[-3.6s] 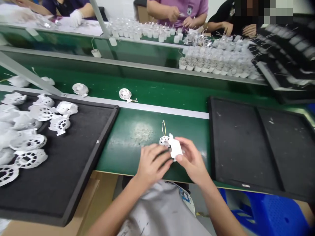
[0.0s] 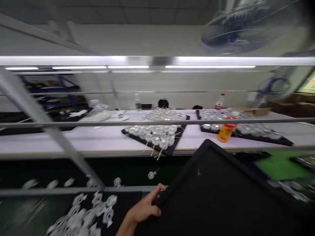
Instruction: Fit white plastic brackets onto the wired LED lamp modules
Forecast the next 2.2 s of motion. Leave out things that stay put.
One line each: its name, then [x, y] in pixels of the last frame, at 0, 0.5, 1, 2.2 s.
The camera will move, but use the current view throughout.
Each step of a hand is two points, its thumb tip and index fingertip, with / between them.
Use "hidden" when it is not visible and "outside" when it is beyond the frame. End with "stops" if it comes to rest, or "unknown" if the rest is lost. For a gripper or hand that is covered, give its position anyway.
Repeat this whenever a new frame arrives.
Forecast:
empty black tray: [221, 197] [148, 212] [126, 146] hidden
black tray of LED modules: [157, 130] [157, 130] [157, 130] [184, 140]
left hand: [159, 219]/[164, 194] outside [117, 185]/[112, 175] unknown

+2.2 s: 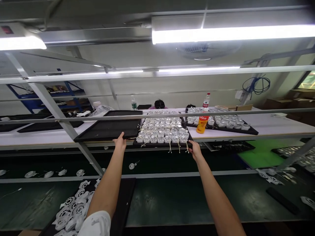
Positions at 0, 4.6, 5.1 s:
black tray of LED modules: [162, 130] outside [240, 227]
right hand: [189, 139]/[188, 140] outside unknown

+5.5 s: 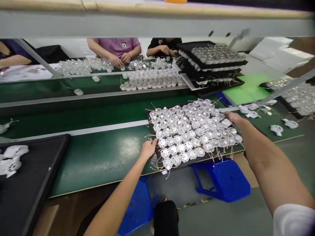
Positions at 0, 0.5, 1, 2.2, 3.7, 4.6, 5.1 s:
black tray of LED modules: [194, 134] [187, 133] stops
bunch of wired LED modules: hidden [163, 159] [166, 158] [167, 157] [128, 154] [131, 155] [133, 153]
wired LED lamp module: hidden hidden hidden hidden [163, 152] [168, 156] [145, 149]
wired LED lamp module: hidden hidden hidden hidden [116, 149] [113, 149] [121, 145]
left hand: [157, 143]/[154, 144] [154, 153]/[163, 148] [161, 163]/[166, 151] [161, 159]/[165, 151] [113, 160]/[120, 150] [123, 133]/[124, 126] [128, 164]/[131, 145]
right hand: [223, 109]/[217, 114] [164, 171]/[167, 159] [162, 168]/[168, 156] [165, 173]/[172, 160] [122, 169]/[125, 160] [166, 160]/[167, 152] [144, 145]/[144, 142]

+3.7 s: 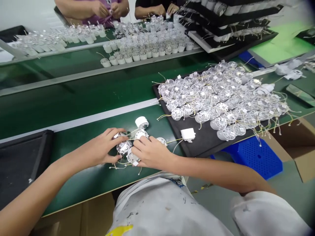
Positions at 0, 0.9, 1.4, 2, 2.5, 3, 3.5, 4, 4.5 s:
black tray of white brackets: [21, 167] [21, 167] [21, 167] [21, 167] [21, 167] [21, 167] [21, 167] [21, 167] outside
bunch of wired LED modules: [138, 143] [143, 144] [145, 141] [150, 131] stops
wired LED lamp module: [188, 134] [196, 139] [161, 134] [165, 129] stops
wired LED lamp module: [120, 138] [116, 138] [127, 133] [103, 165] [91, 175] [93, 173] [97, 172] [100, 174] [100, 173]
left hand: [119, 154]/[127, 140] [125, 114]/[125, 105] [141, 156]/[140, 130] [102, 171]/[105, 158] [101, 179]/[88, 163] [100, 179]/[75, 164] [107, 175]/[102, 163] [77, 187]/[63, 173] unknown
right hand: [134, 164]/[137, 152] [194, 144]/[194, 133] [160, 127]/[158, 124] [129, 162]/[110, 156] [95, 170]/[90, 168] [100, 162]/[105, 164] [94, 170]/[93, 164] [102, 173]/[102, 170] outside

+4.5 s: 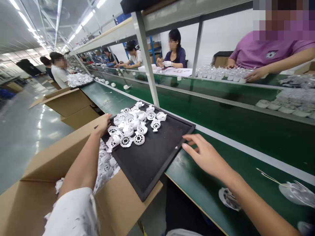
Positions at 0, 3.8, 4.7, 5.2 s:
black tray of white brackets: [145, 144] [160, 142] stops
wired LED lamp module: [230, 199] [230, 199] [231, 194] [240, 144]
white plastic bracket: hidden outside [232, 191] [241, 142]
left hand: [110, 112]/[117, 116] [189, 153]/[187, 148] [224, 202]/[226, 172] [246, 146]/[240, 138]
right hand: [185, 145]/[183, 139] outside/[267, 228] [227, 203]/[226, 185] [303, 196]/[299, 173]

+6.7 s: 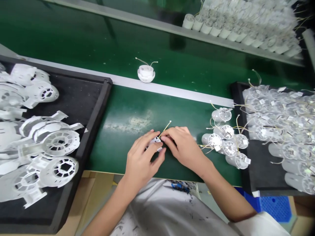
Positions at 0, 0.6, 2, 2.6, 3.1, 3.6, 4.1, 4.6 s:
wired LED lamp module: [156, 143] [157, 144] [159, 147] [159, 150] [151, 162] [157, 157] [159, 154] [178, 127]
white plastic bracket: hidden hidden hidden hidden [71, 180] [168, 157] [159, 148] [175, 121]
left hand: [161, 151]/[164, 146] [154, 153]/[159, 133] [163, 153]/[162, 139] [166, 158]/[163, 141] [81, 201]/[81, 198] [160, 165]/[153, 143] [157, 155]/[152, 129] [179, 121]/[172, 109]
right hand: [164, 137]/[162, 140] [165, 135]/[165, 138] [167, 133]/[165, 133] [161, 150]/[159, 148] [143, 194]/[131, 182] [163, 172]/[167, 141] [155, 160]/[154, 142] [196, 160]/[202, 136]

